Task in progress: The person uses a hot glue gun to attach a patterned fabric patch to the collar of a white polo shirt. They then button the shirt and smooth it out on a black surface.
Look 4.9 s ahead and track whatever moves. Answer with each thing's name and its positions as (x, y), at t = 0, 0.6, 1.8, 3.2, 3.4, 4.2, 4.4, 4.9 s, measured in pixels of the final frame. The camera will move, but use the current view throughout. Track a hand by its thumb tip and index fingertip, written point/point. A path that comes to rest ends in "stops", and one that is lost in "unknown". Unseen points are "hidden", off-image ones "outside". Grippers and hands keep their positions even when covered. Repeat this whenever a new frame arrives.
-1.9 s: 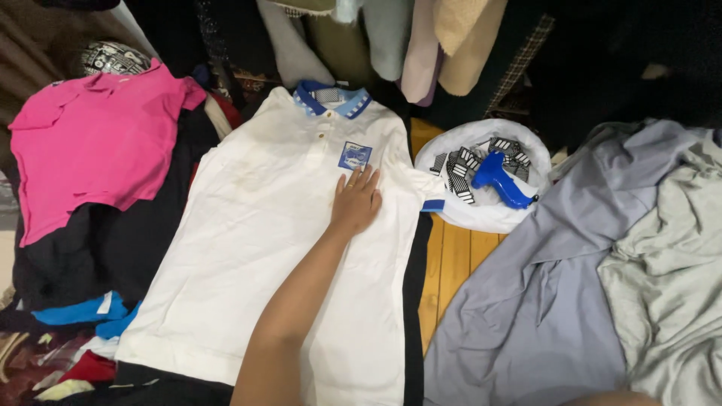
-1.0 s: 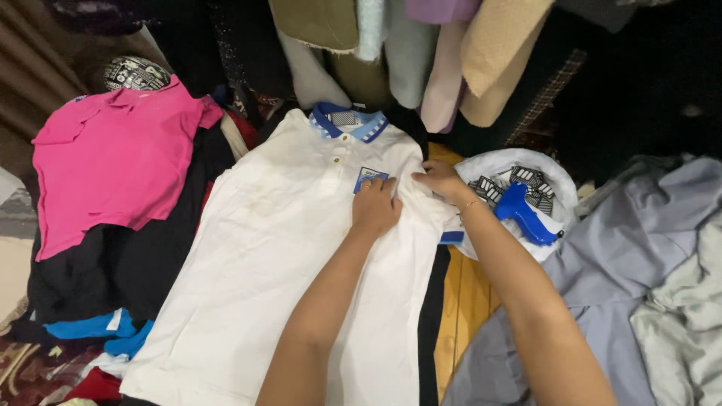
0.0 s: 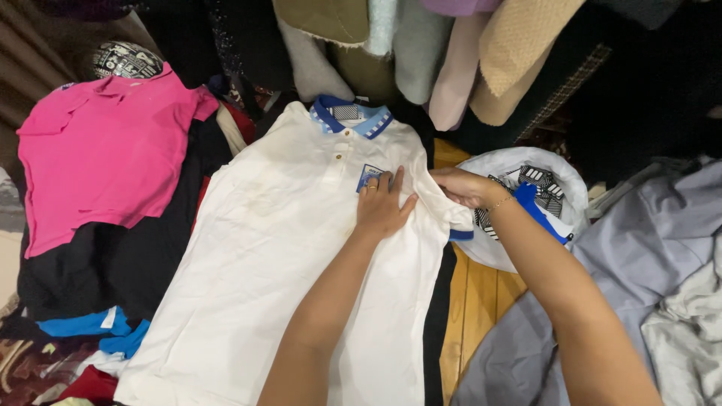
left hand: (414, 197)/(400, 170) (409, 199)/(396, 180) (424, 204)/(411, 178) (422, 206)/(407, 184) stops
right hand: (416, 178)/(416, 187) (399, 181)/(419, 158) (480, 163)/(499, 144) (404, 168)/(406, 157) stops

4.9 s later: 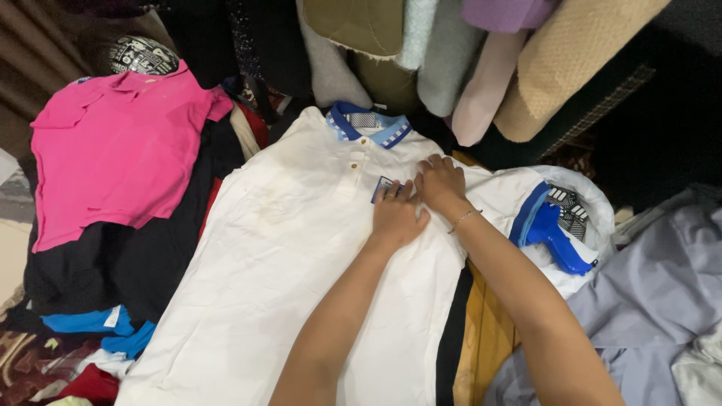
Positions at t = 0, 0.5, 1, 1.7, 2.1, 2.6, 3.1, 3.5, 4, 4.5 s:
white polo shirt with blue collar: (329, 263) (331, 264) (338, 266) (340, 260) (337, 256) (337, 255) (337, 242) stops
left hand: (425, 210)/(421, 196) (365, 167)/(367, 155) (359, 164)/(353, 142) (342, 139)/(336, 106) (339, 124)/(336, 101) (338, 125)/(330, 116) (348, 124)/(336, 102) (326, 126)/(327, 115) (300, 138)/(283, 124) (302, 147)/(291, 140)
right hand: (419, 176)/(422, 166) (410, 157)/(409, 142) (406, 139)/(422, 123) (406, 129)/(407, 118) (413, 142)/(415, 128) (409, 138)/(414, 130) (396, 129)/(404, 116) (380, 145)/(392, 127) stops

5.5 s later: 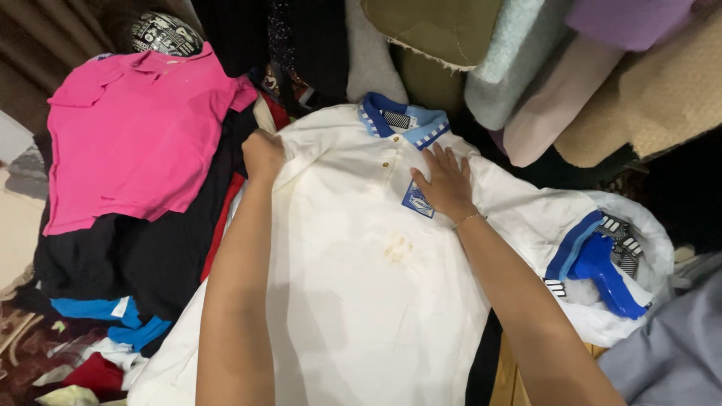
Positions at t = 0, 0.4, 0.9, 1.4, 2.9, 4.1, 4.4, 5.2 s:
white polo shirt with blue collar: (354, 265) (354, 262) (357, 260) (357, 258) (346, 292) (353, 319) (350, 317) (344, 304)
left hand: (276, 136)/(271, 138) (275, 135)/(262, 119) (338, 130)/(340, 114) (332, 126)/(333, 98) (469, 268)/(464, 233) (409, 242)/(447, 233) (394, 228)/(411, 222) (413, 248)/(414, 219)
right hand: (412, 168)/(424, 150) (412, 166)/(424, 149) (415, 164)/(426, 147) (416, 166)/(427, 148) (539, 213)/(549, 201) (491, 224)/(486, 214) (439, 267)/(426, 244) (439, 229)/(435, 214)

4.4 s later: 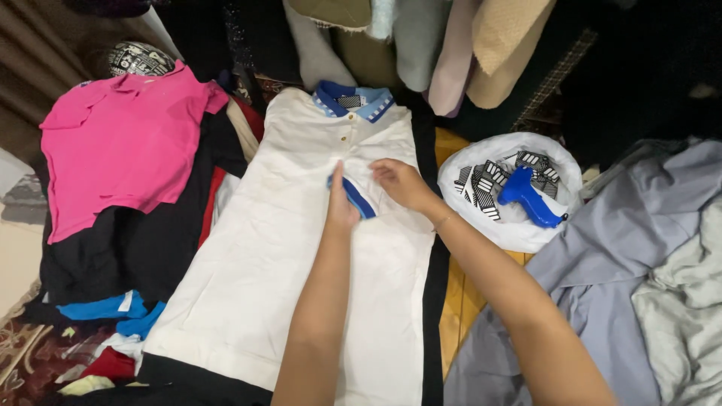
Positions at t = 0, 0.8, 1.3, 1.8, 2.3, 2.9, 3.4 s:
white polo shirt with blue collar: (322, 231) (318, 230) (312, 228) (311, 227) (315, 229) (319, 235) (316, 247)
left hand: (344, 158)/(360, 158) (363, 174)/(359, 151) (402, 193)/(394, 170) (395, 191)/(383, 167) (356, 189)/(339, 174) (306, 216)/(285, 202) (254, 247)/(230, 233)
right hand: (381, 181)/(369, 166) (385, 164)/(382, 156) (380, 132)/(390, 120) (375, 140)/(384, 125) (386, 183)/(396, 163) (372, 252)/(383, 212) (357, 355)/(333, 306)

